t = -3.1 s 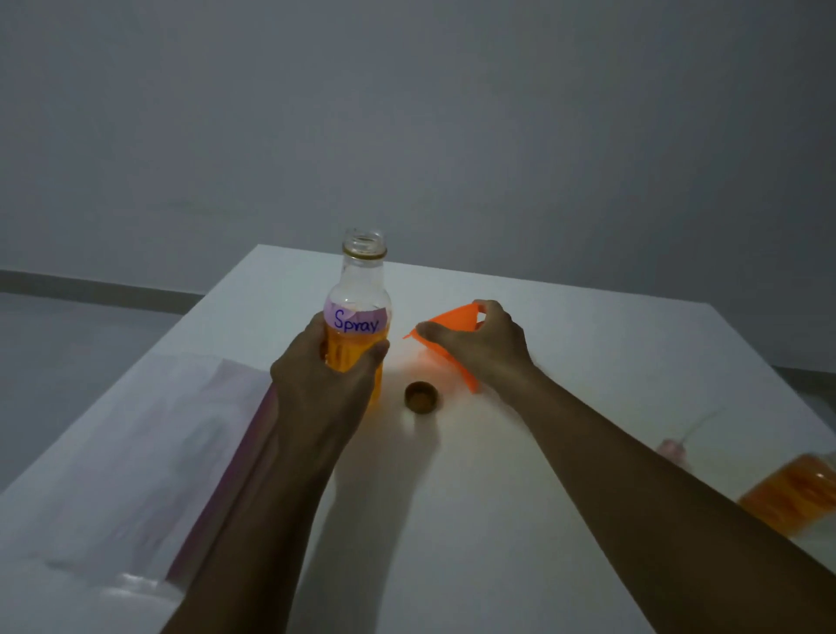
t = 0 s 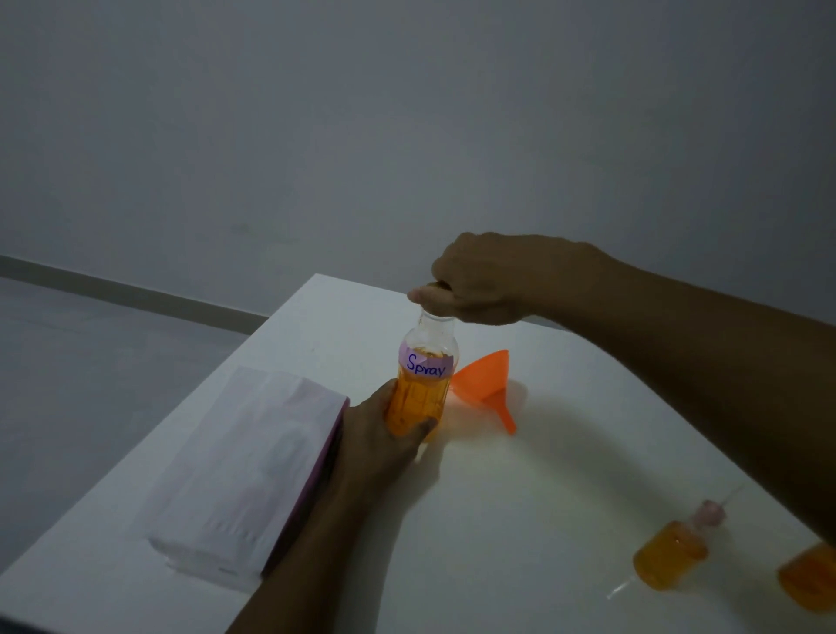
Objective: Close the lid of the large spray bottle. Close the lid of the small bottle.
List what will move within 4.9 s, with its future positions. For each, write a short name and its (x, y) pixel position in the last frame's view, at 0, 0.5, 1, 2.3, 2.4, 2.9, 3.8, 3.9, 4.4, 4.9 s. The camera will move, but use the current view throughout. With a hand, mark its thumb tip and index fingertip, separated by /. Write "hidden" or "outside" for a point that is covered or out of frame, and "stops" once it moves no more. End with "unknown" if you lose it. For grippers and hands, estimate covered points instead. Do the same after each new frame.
short small clear bottle: (671, 554) (671, 554) (671, 554) (697, 552) (686, 538) (621, 505) (638, 538) (637, 540) (644, 543) (636, 538)
pink spray pump with short tube: (709, 514) (709, 514) (709, 514) (737, 521) (745, 521) (767, 525) (700, 533) (707, 538) (709, 545) (710, 531)
clear spray nozzle cover: hidden hidden hidden hidden hidden (764, 524) (699, 525) (713, 530) (715, 528) (718, 526)
right hand: (426, 298)/(464, 302) (414, 295)/(449, 307) (456, 297)/(479, 327) (713, 506)/(725, 509) (716, 505)/(731, 510) (739, 529)/(743, 491) (679, 531)/(674, 517) (677, 526)/(694, 545) (697, 526)/(706, 544) (689, 525)/(688, 520)

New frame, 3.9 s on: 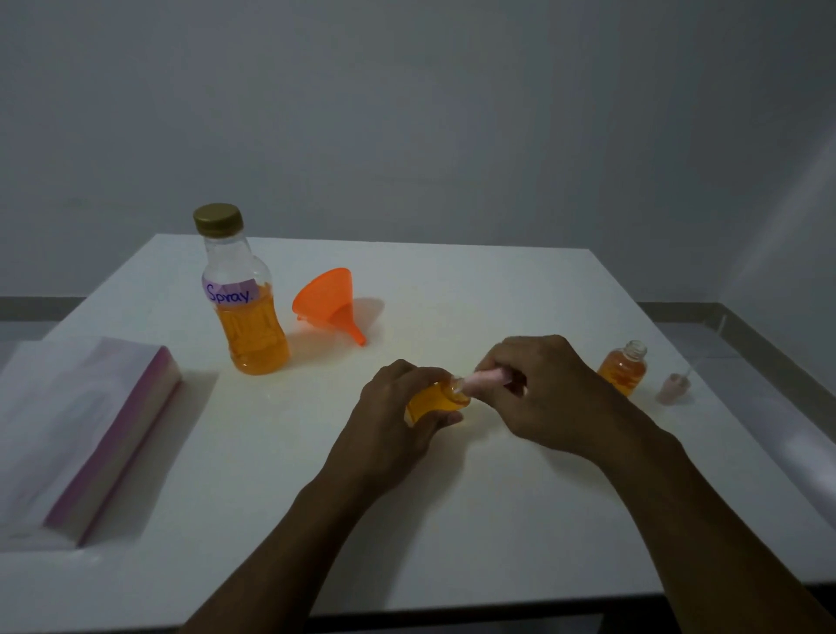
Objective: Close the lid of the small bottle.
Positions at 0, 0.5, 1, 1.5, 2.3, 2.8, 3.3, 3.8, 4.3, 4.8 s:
short small clear bottle: (434, 400) (440, 401) (435, 399) (435, 402) (400, 390) (401, 403) stops
taller small clear bottle: (622, 371) (622, 371) (622, 371) (622, 371) (622, 371) (622, 371) (622, 371) (561, 398) (475, 432) (469, 435)
pink spray pump with short tube: (481, 382) (483, 386) (486, 376) (477, 385) (400, 358) (400, 362) stops
pale pink spray pump with long tube: (675, 386) (675, 386) (675, 386) (675, 386) (675, 386) (675, 386) (675, 386) (648, 382) (631, 375) (570, 388)
clear spray nozzle cover: (500, 376) (502, 374) (504, 372) (495, 381) (402, 347) (400, 351) stops
left hand: (462, 413)/(452, 375) (466, 413)/(456, 375) (461, 412)/(450, 371) (453, 412)/(455, 382) (415, 402)/(393, 370) (449, 419)/(449, 375) (648, 413)/(605, 353) (602, 409)/(578, 367) (511, 457)/(496, 404) (505, 461)/(486, 403)
right hand: (463, 380)/(485, 392) (476, 374)/(495, 389) (468, 375)/(483, 374) (460, 365)/(481, 405) (512, 414)/(521, 399) (577, 460)/(576, 442) (672, 391)/(702, 390) (639, 381)/(648, 374) (617, 382)/(611, 359) (550, 407)/(545, 365)

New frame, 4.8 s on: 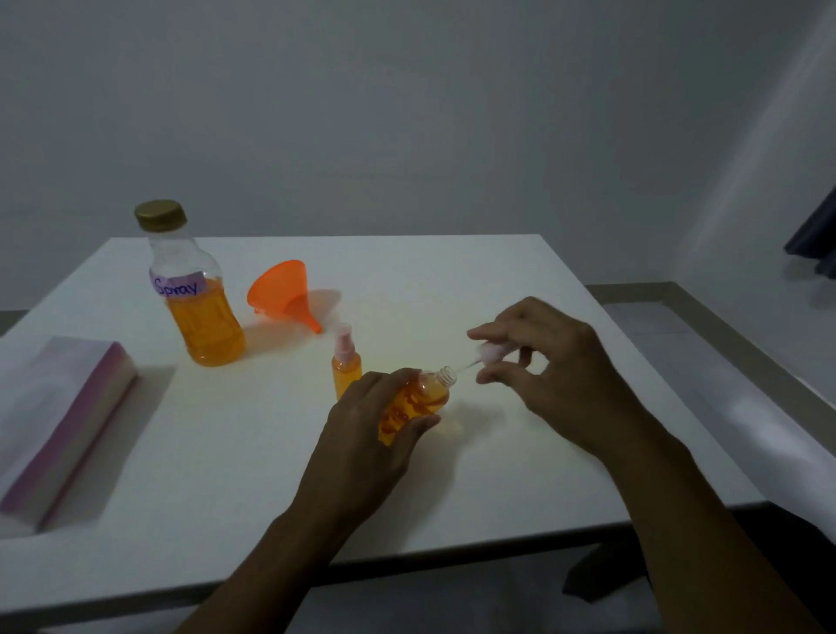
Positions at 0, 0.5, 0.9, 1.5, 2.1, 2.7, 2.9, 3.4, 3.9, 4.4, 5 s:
taller small clear bottle: (413, 404) (434, 409) (436, 402) (441, 403) (434, 393) (430, 395) (424, 394) (426, 402) (431, 400) (423, 396) (416, 402)
pale pink spray pump with long tube: (494, 352) (479, 381) (479, 374) (485, 382) (477, 377) (454, 367) (453, 361) (439, 364) (441, 354) (429, 353) (417, 358)
clear spray nozzle cover: hidden (493, 375) (493, 368) (499, 375) (490, 374) (467, 356) (505, 308) (534, 327) (536, 330) (561, 324) (529, 327)
left hand: (439, 420)/(422, 371) (456, 428)/(444, 378) (454, 420)/(445, 371) (460, 423)/(450, 375) (446, 414)/(434, 370) (454, 411)/(441, 361) (455, 411)/(440, 357) (478, 405)/(451, 350) (469, 395)/(449, 318) (438, 403)/(437, 331) (442, 398)/(421, 351)
right hand: (478, 370)/(471, 332) (461, 385)/(474, 388) (471, 380)/(483, 370) (476, 390)/(479, 366) (457, 372)/(464, 377) (465, 351)/(460, 354) (516, 309)/(506, 304) (532, 324)/(530, 321) (533, 329)/(531, 323) (553, 325)/(553, 318) (519, 332)/(518, 310)

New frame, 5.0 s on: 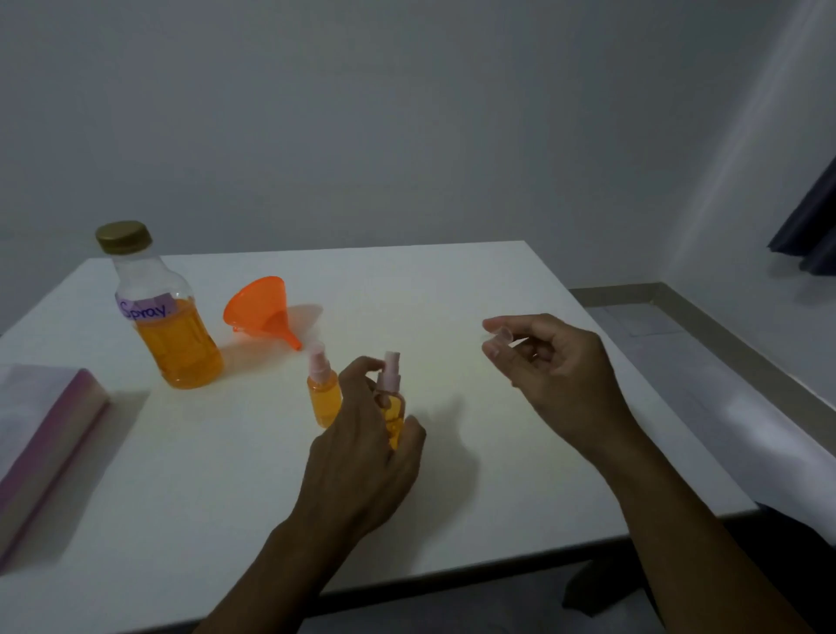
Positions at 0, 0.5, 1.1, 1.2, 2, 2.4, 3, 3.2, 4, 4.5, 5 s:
short small clear bottle: (325, 399) (325, 399) (325, 399) (325, 399) (314, 404) (316, 406) (360, 394) (357, 392) (339, 397) (332, 392) (358, 395)
taller small clear bottle: (392, 420) (371, 414) (271, 404) (204, 398) (135, 385) (146, 388) stops
pink spray pump with short tube: (319, 363) (319, 363) (319, 363) (319, 363) (319, 362) (339, 364) (380, 364) (374, 355) (348, 357) (341, 354) (380, 368)
pale pink spray pump with long tube: (389, 374) (399, 377) (287, 358) (211, 344) (123, 346) stops
clear spray nozzle cover: (503, 339) (412, 362) (294, 341) (215, 327) (119, 332) stops
clear spray nozzle cover: (316, 352) (316, 352) (316, 352) (316, 352) (323, 352) (349, 355) (399, 339) (473, 312) (506, 317) (504, 316) (407, 334)
left hand: (417, 415)/(393, 367) (403, 433)/(388, 380) (297, 405)/(272, 354) (243, 390)/(210, 347) (179, 372)/(102, 333) (353, 434)/(332, 366) (389, 405)/(376, 358) (392, 402)/(367, 336) (370, 378)/(361, 328) (357, 366)/(358, 331) (387, 404)/(370, 377)
right hand: (493, 343)/(492, 321) (413, 366)/(411, 342) (363, 359)/(350, 309) (349, 362)/(338, 318) (306, 368)/(322, 368) (329, 367)/(348, 353) (403, 334)/(397, 334) (469, 309)/(467, 302) (492, 318)/(494, 310) (489, 318)/(493, 313) (407, 344)/(411, 311)

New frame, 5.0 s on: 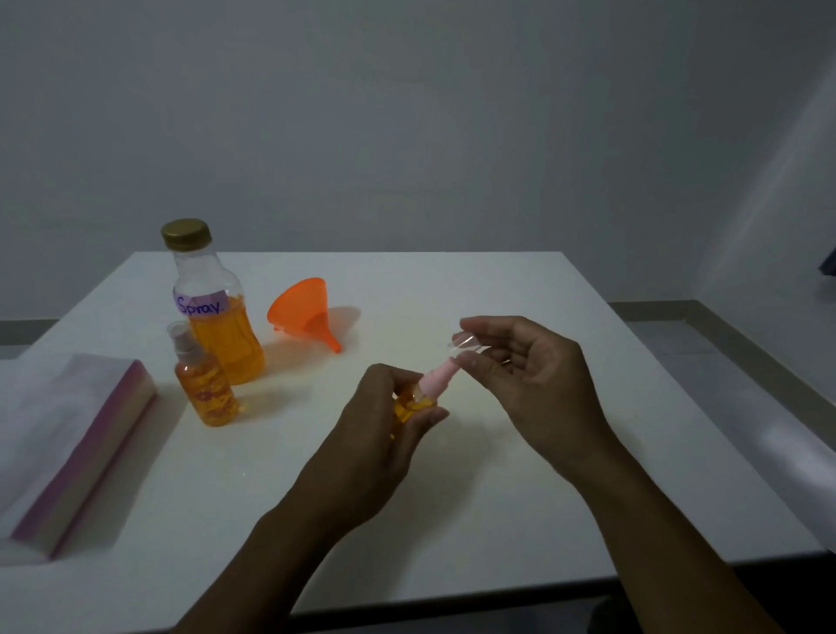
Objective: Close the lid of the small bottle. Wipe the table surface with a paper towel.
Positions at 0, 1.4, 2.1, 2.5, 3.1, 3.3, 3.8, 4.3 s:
short small clear bottle: (411, 405) (204, 448) (200, 439) stops
pink spray pump with short tube: (438, 379) (197, 405) (178, 401) stops
clear spray nozzle cover: (464, 345) (193, 394) (171, 390) stops
white paper towel: (47, 429) (47, 429) (47, 429) (64, 406) (150, 367) (287, 430) (428, 425) (453, 434)
left hand: (443, 417)/(423, 387) (232, 436)/(202, 406) (133, 430)/(109, 393) (57, 444)/(37, 451) (29, 418)/(71, 411) (228, 435)/(257, 445) (376, 429)/(376, 406) (410, 370)/(412, 363)
right hand: (464, 356)/(468, 322) (346, 480)/(328, 439) (334, 487)/(325, 446) (334, 487)/(325, 447) (324, 480)/(314, 438) (335, 445)/(334, 379) (457, 412)/(454, 385) (488, 449)/(495, 402)

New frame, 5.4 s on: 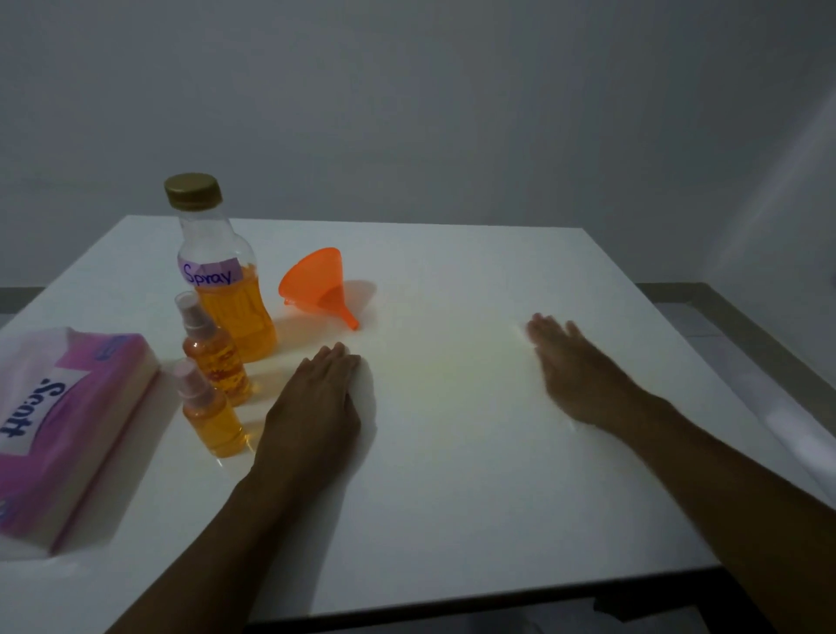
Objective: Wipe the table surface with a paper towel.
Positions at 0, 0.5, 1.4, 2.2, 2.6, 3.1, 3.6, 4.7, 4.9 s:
white paper towel: (536, 342) (419, 354) (554, 331) (455, 345) (601, 354) (424, 353) (636, 376) (426, 400) (500, 436)
left hand: (344, 389)/(343, 362) (347, 382)/(344, 352) (347, 380)/(348, 353) (351, 383)/(351, 355) (351, 387)/(353, 352) (349, 389)/(351, 348) (364, 413)/(361, 378) (354, 405)/(362, 370) (365, 417)/(375, 378)
right hand: (552, 348)/(532, 319) (437, 395)/(394, 341) (577, 370)/(562, 317) (494, 388)/(460, 328) (653, 398)/(610, 337) (482, 405)/(429, 348) (653, 418)/(637, 353) (496, 442)/(429, 390) (587, 475)/(522, 414)

